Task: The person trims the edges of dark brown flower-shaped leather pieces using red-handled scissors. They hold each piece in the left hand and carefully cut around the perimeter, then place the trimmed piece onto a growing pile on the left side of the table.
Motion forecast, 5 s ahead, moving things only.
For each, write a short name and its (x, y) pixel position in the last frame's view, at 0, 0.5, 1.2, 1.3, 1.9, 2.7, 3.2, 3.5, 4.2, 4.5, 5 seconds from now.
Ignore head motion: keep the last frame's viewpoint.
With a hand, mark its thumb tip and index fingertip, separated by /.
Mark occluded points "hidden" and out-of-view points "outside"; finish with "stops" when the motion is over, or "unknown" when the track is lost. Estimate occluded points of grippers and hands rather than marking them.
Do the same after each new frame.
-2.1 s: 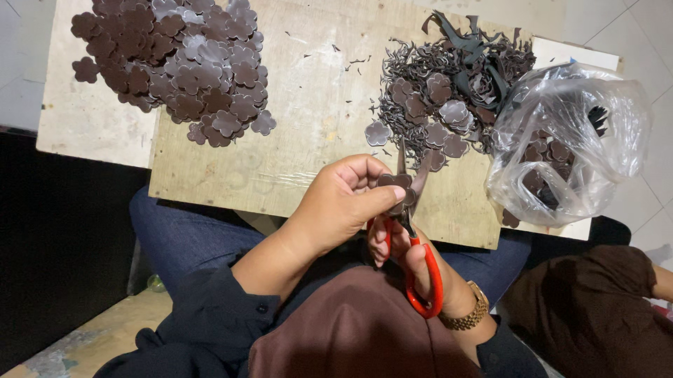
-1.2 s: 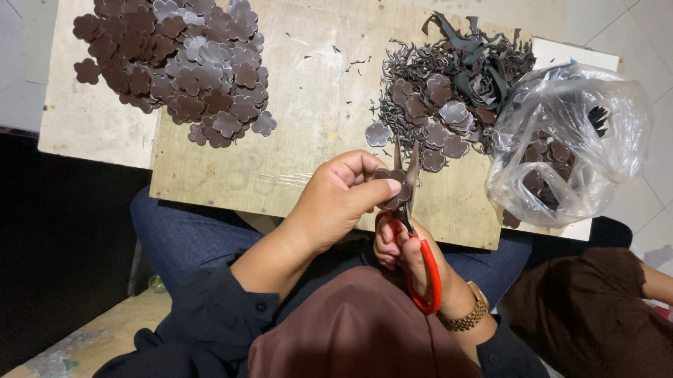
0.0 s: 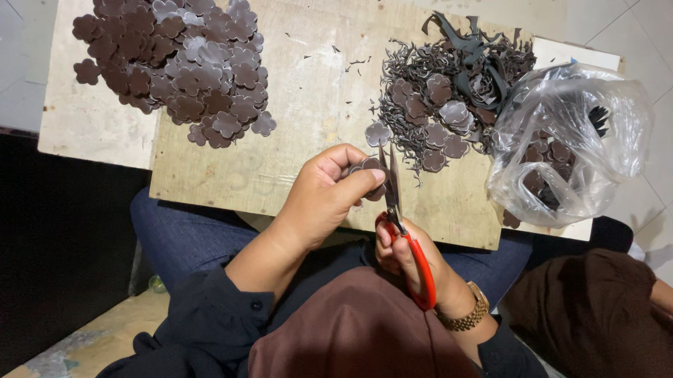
brown flower-shaped leather piece: (370, 176) (366, 172) (367, 163) (366, 163) (369, 167) (368, 172) (366, 174) (366, 172) (373, 172) (373, 171) (376, 177)
left hand: (376, 174)/(374, 176) (375, 171)/(374, 168) (375, 172)/(373, 162) (377, 174)/(373, 164) (380, 178)/(376, 165) (376, 184)/(372, 168) (375, 186)/(372, 169) (375, 183)/(371, 167) (376, 183)/(369, 164) (376, 183)/(370, 162) (379, 186)/(374, 176)

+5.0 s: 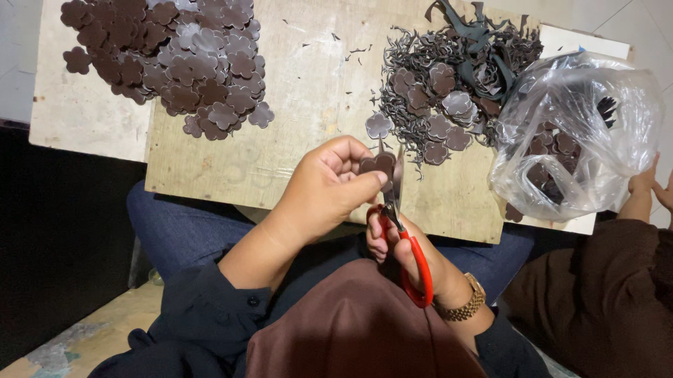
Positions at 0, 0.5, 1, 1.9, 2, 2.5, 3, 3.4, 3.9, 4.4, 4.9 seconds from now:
brown flower-shaped leather piece: (377, 169) (382, 175) (389, 180) (390, 180) (386, 179) (379, 176) (371, 171) (364, 169) (360, 158) (361, 164) (362, 168)
left hand: (380, 178)/(375, 168) (387, 185)/(387, 180) (387, 179)/(385, 174) (387, 180)/(381, 175) (384, 179)/(379, 173) (379, 173)/(375, 169) (372, 166)/(369, 163) (369, 166)/(365, 162) (371, 166)/(367, 155) (373, 175)/(368, 160) (375, 178)/(369, 163)
right hand: (405, 242)/(375, 238) (413, 244)/(371, 236) (415, 243)/(370, 234) (410, 230)/(385, 232) (410, 231)/(385, 233) (406, 232)/(386, 236) (400, 234)/(385, 240) (397, 233)/(383, 240) (390, 233)/(380, 240) (395, 238)/(370, 239) (393, 231)/(373, 239)

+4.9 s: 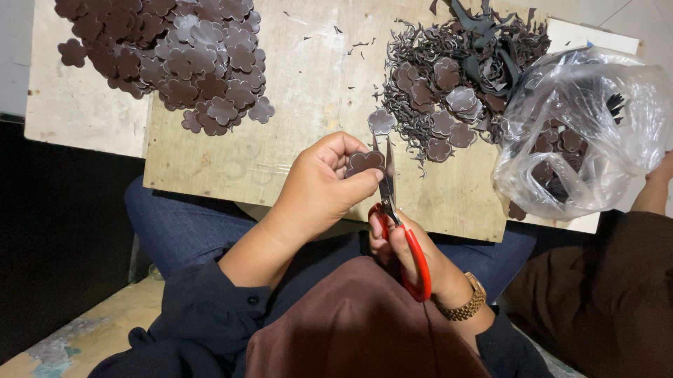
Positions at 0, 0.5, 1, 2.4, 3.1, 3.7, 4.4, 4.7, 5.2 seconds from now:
brown flower-shaped leather piece: (365, 165) (371, 159) (375, 165) (372, 163) (372, 163) (370, 160) (376, 154) (375, 157) (378, 160)
left hand: (378, 175)/(371, 160) (381, 170)/(377, 155) (384, 175)/(381, 163) (382, 172)/(381, 160) (383, 172)/(382, 160) (378, 173)/(370, 154) (376, 165)/(362, 148) (374, 170)/(366, 151) (379, 172)/(370, 153)

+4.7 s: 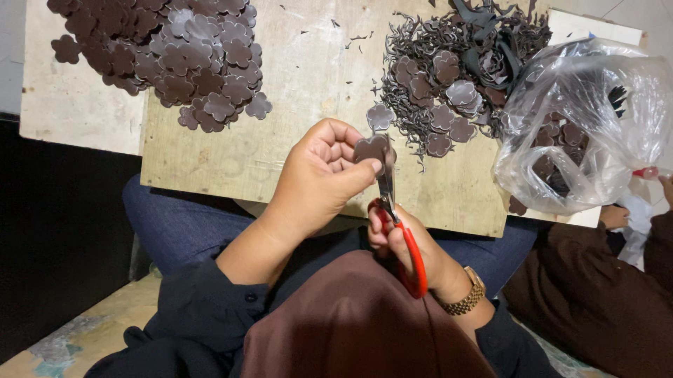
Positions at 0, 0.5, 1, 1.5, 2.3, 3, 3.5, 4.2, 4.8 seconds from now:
brown flower-shaped leather piece: (373, 152) (376, 155) (377, 163) (377, 169) (373, 167) (370, 165) (378, 177) (384, 178) (386, 176)
left hand: (372, 165)/(364, 146) (378, 167)/(368, 148) (378, 176)/(374, 168) (380, 178)/(377, 173) (376, 171)/(376, 166) (376, 171)/(373, 163) (379, 184)/(376, 182) (383, 176)/(384, 178) (384, 173)/(383, 176)
right hand: (397, 234)/(375, 231) (402, 231)/(377, 231) (399, 241)/(365, 227) (406, 245)/(361, 218) (403, 238)/(364, 222) (400, 235)/(362, 213) (404, 239)/(366, 214) (408, 233)/(375, 230) (409, 233)/(372, 224)

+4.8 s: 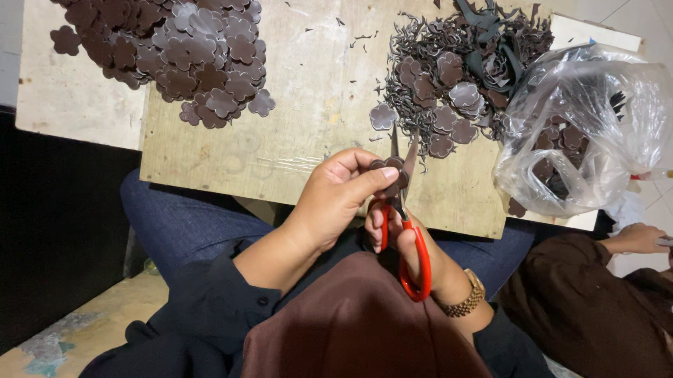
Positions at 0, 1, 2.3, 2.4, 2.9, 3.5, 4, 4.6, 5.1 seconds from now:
red-handled scissors: (397, 207) (399, 205) (390, 205) (389, 205) (385, 205) stops
brown flower-shaped leather piece: (389, 176) (385, 171) (371, 169) (370, 169) (359, 165) (354, 157) stops
left hand: (387, 173)/(385, 176) (384, 168)/(382, 170) (373, 162)/(376, 166) (372, 163)/(375, 167) (366, 161)/(367, 163) (365, 162)/(363, 156) (366, 165)/(364, 159) (363, 163)/(359, 155) (364, 167)/(356, 146)
right hand: (411, 233)/(373, 224) (404, 224)/(384, 227) (401, 225)/(380, 233) (401, 227)/(380, 234) (395, 227)/(379, 237) (392, 223)/(377, 237) (393, 224)/(376, 236) stops

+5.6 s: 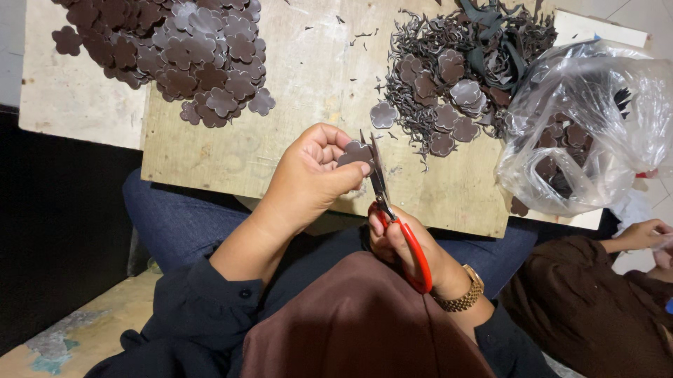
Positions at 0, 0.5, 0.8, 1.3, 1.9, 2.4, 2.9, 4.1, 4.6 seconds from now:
brown flower-shaped leather piece: (356, 155) (359, 152) (361, 157) (362, 156) (365, 162) (366, 164) (371, 173) (380, 177) (378, 176)
left hand: (364, 167)/(353, 148) (358, 158)/(349, 140) (363, 165)/(353, 143) (361, 163)/(349, 143) (370, 170)/(361, 151) (370, 170)/(363, 160) (373, 179)/(371, 175) (378, 179)/(377, 178) (375, 176)/(374, 173)
right hand: (393, 225)/(378, 236) (391, 226)/(376, 238) (394, 233)/(371, 236) (393, 226)/(377, 237) (396, 234)/(370, 234) (399, 233)/(370, 233) (400, 232)/(366, 233) (401, 223)/(370, 223) (404, 224)/(379, 231)

